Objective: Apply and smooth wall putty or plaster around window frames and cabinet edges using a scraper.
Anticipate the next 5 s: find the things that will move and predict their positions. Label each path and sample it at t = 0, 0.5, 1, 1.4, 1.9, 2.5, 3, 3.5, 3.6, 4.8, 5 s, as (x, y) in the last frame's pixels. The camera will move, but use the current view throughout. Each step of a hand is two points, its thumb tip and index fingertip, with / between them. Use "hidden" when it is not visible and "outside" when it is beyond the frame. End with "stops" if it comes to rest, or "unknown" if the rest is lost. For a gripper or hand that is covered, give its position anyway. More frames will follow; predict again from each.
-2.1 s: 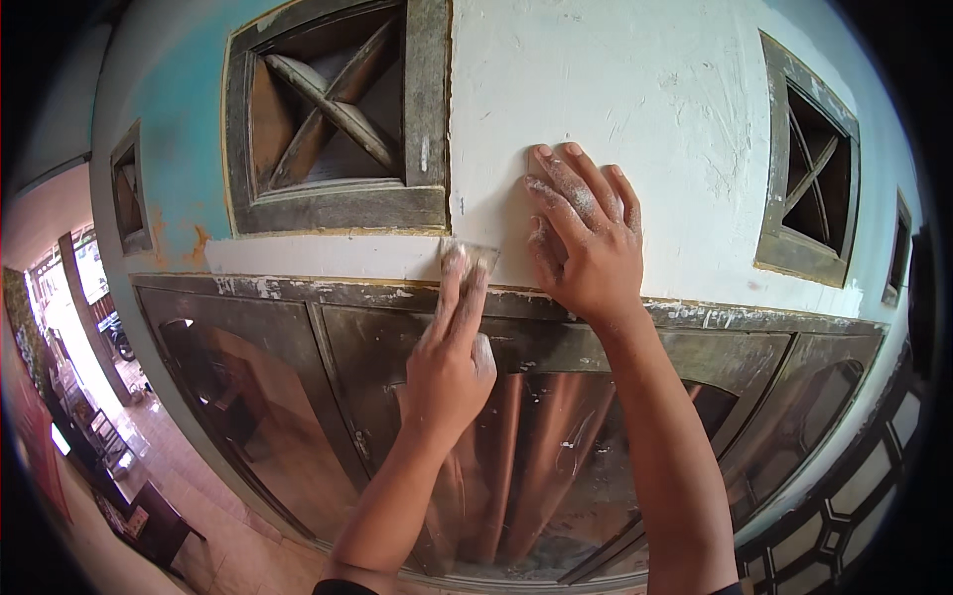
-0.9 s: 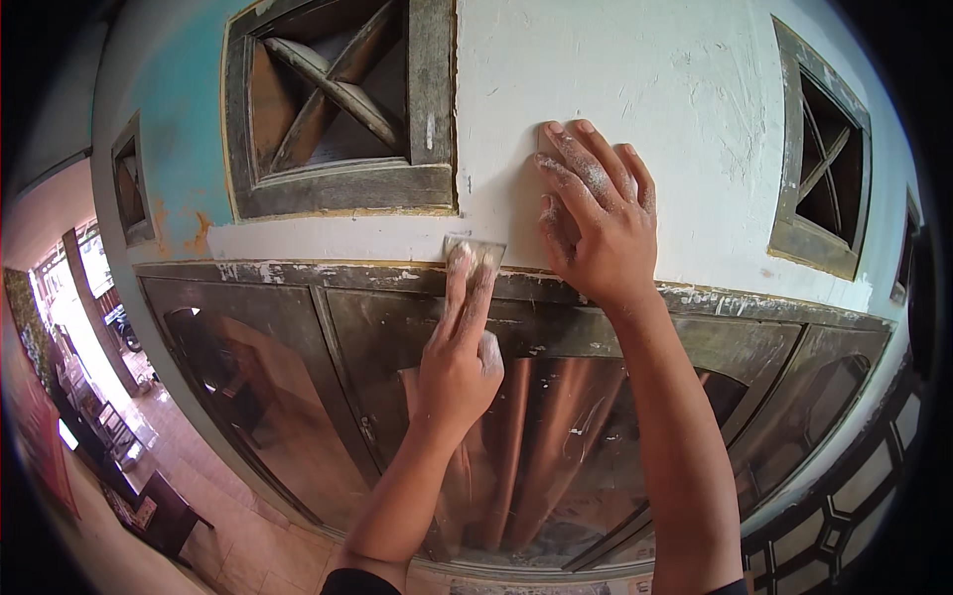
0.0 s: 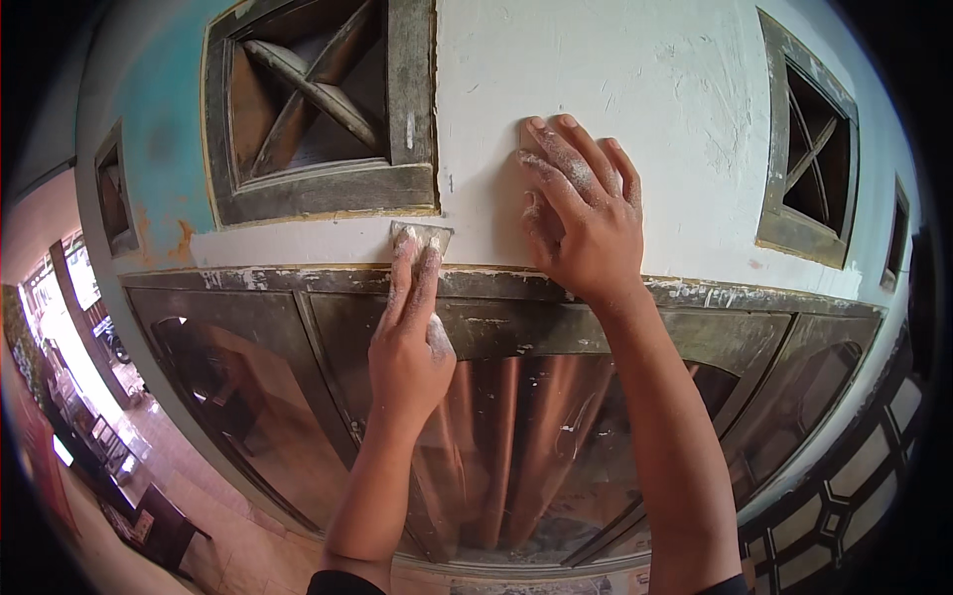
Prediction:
metal putty scraper with yellow handle: (420, 250) (419, 272) (411, 246) (411, 262) (411, 261) (406, 282) (393, 247) (385, 263) (390, 250) (369, 266) (368, 247)
left hand: (422, 323)/(432, 246) (425, 334)/(430, 257) (419, 324)/(423, 244) (420, 331)/(423, 254) (420, 329)/(421, 250) (412, 339)/(414, 264) (402, 318)/(405, 240) (396, 325)/(398, 249) (401, 315)/(405, 238) (377, 325)/(381, 254) (378, 312)/(381, 238)

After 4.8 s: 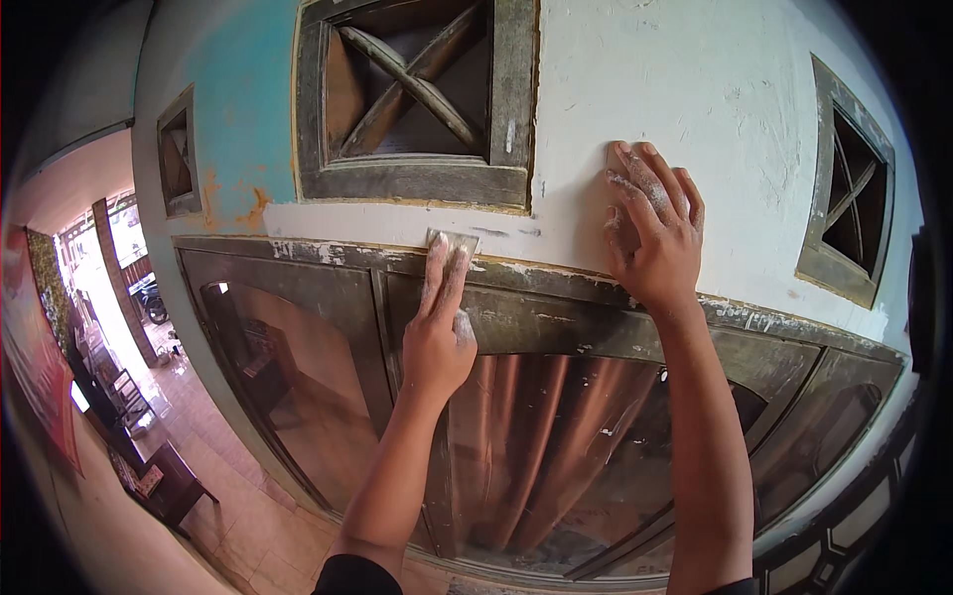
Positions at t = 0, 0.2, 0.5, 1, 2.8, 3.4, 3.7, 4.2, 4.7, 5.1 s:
metal putty scraper with yellow handle: (450, 256) (451, 238) (454, 243) (465, 259) (559, 258) (647, 291) (664, 292) (683, 306) (702, 289) (709, 306)
left hand: (448, 312)/(465, 245) (451, 300)/(466, 231) (459, 304)/(469, 233) (469, 311)/(480, 242) (580, 304)/(595, 244) (578, 208)/(616, 162) (601, 199)/(625, 151) (621, 219)/(635, 170) (638, 248)/(660, 199) (653, 252)/(667, 202)
right hand: (623, 215)/(612, 180) (624, 217)/(614, 181) (623, 217)/(613, 183) (621, 221)/(613, 187) (592, 328)/(590, 293) (645, 357)/(660, 304) (649, 364)/(667, 308) (671, 364)/(680, 317) (686, 352)/(700, 308) (696, 366)/(710, 322)

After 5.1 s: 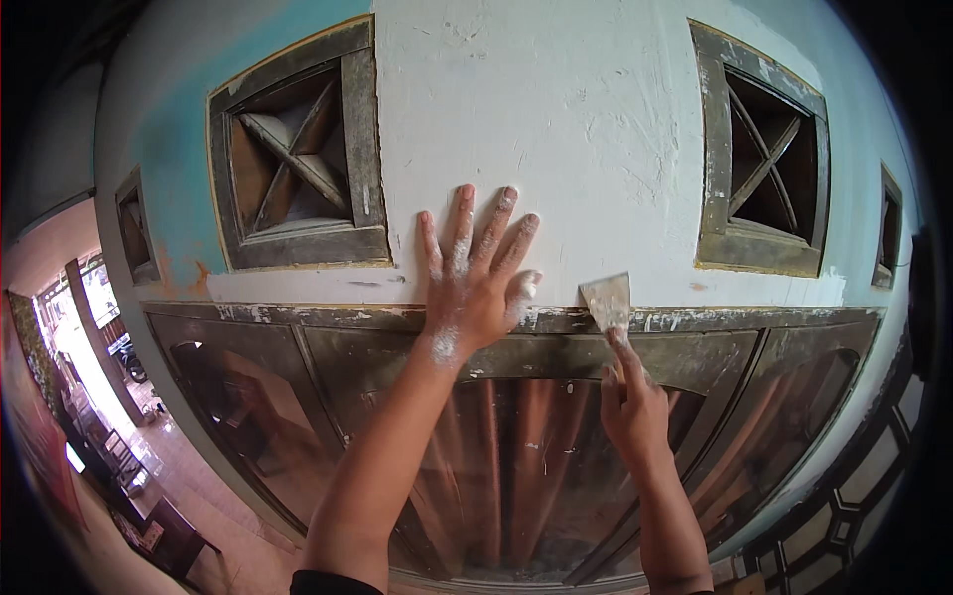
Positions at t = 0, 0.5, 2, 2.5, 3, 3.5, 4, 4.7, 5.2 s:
metal putty scraper with yellow handle: (612, 314) (632, 305) (668, 278) (669, 267) (670, 276) (676, 259) (679, 233) (686, 228) (683, 238)
left hand: (534, 274)/(540, 222) (560, 251)/(558, 199) unknown
right hand: (607, 375)/(613, 330) (627, 369)/(634, 325) (648, 340)/(663, 295) (651, 327)/(664, 286) (657, 332)/(670, 287) (664, 314)/(673, 273) (664, 299)/(674, 257) (675, 281)/(680, 243) (670, 302)/(678, 267)

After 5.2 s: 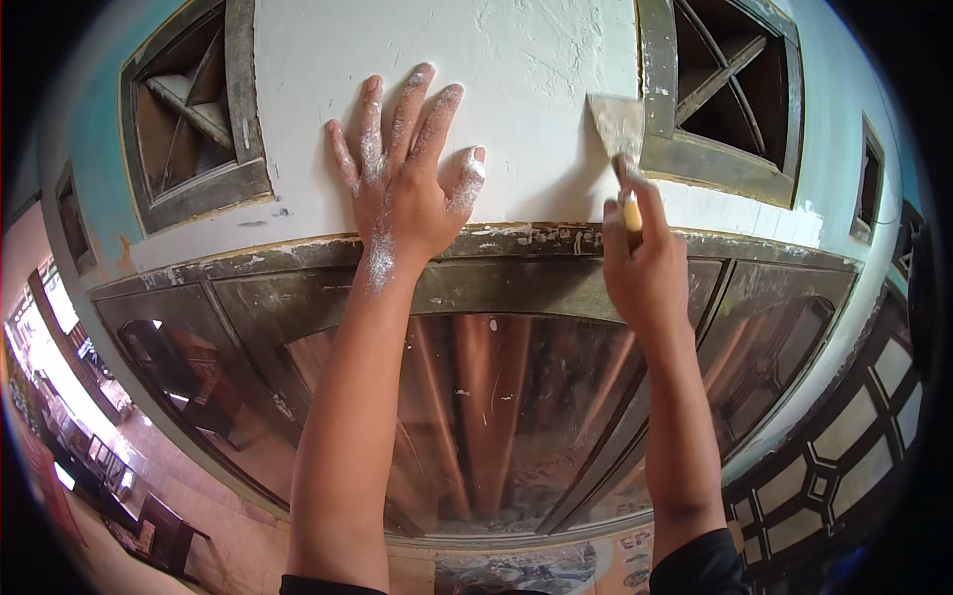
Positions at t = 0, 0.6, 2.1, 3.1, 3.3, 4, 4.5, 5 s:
metal putty scraper with yellow handle: (622, 147) (622, 216) (602, 220) (583, 247) (576, 226) (561, 247) (554, 229) (545, 246)
left hand: (473, 153)/(457, 94) (469, 152)/(455, 92) (465, 155)/(456, 97) (371, 165)/(369, 108) (362, 163)/(359, 106) (361, 161)/(355, 105) (365, 162)/(360, 107) (372, 161)/(364, 108)
right hand: (610, 221)/(618, 181) (605, 283)/(612, 227) (596, 286)/(596, 236) (578, 301)/(571, 258) (572, 292)/(566, 247) (555, 299)/(550, 251) (542, 292)/(539, 243) (534, 305)/(530, 252)

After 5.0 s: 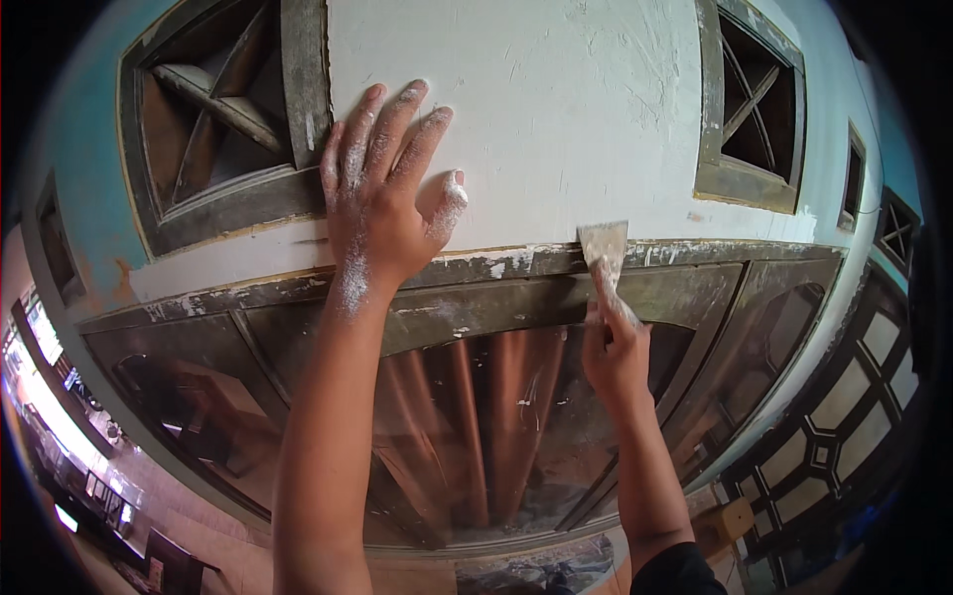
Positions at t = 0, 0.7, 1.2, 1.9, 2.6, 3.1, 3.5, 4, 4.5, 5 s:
metal putty scraper with yellow handle: (605, 259) (594, 239) (594, 270) (573, 251) (563, 245) (560, 255) (571, 234) (581, 265) (589, 278) (602, 247)
right hand: (594, 313)/(594, 265) (583, 299)/(581, 253) (582, 314)/(584, 280) (565, 307)/(566, 264) (552, 312)/(555, 271) (542, 307)/(554, 272) (553, 306)/(566, 264) (564, 313)/(574, 280) (571, 328)/(582, 284) (585, 307)/(590, 276)

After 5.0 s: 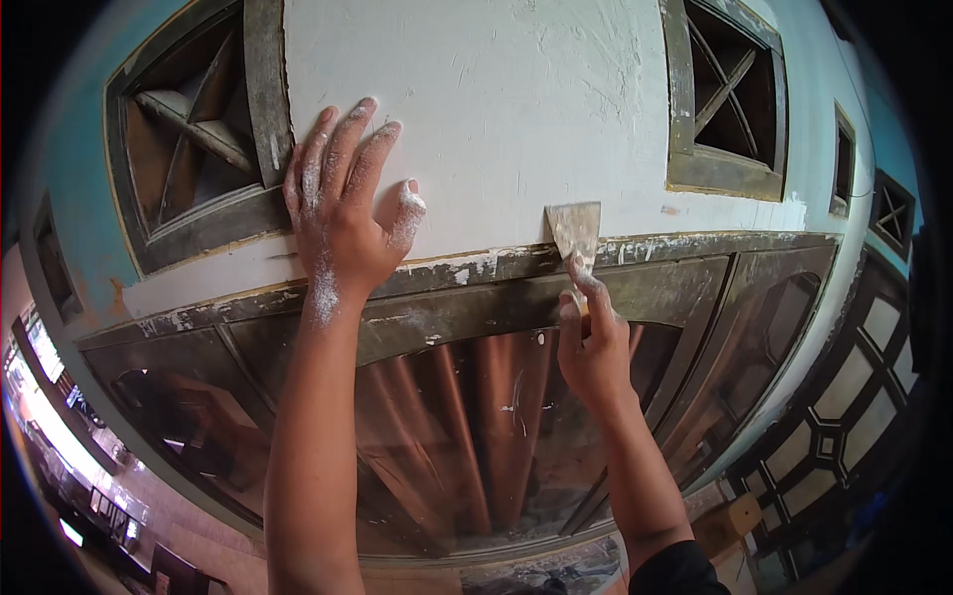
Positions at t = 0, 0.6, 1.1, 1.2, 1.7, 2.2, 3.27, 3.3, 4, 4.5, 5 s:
metal putty scraper with yellow handle: (576, 247) (587, 240) (592, 263) (592, 247) (606, 270) (611, 257) (628, 229) (627, 228) (640, 245) (636, 234) (627, 263)
left hand: (402, 185)/(394, 129) (401, 184)/(393, 128) (399, 185)/(390, 130) (393, 183)/(386, 128) (487, 154)/(484, 92) (491, 161)/(478, 96) (509, 164)/(494, 96) (508, 165)/(492, 97) stops
right hand: (562, 309)/(566, 277) (572, 298)/(577, 261) (578, 303)/(586, 271) (578, 301)/(585, 268) (593, 310)/(599, 279) (597, 311)/(603, 270) (622, 289)/(622, 261) (623, 289)/(622, 263) (634, 301)/(640, 271) (624, 302)/(631, 268) (612, 315)/(619, 284)

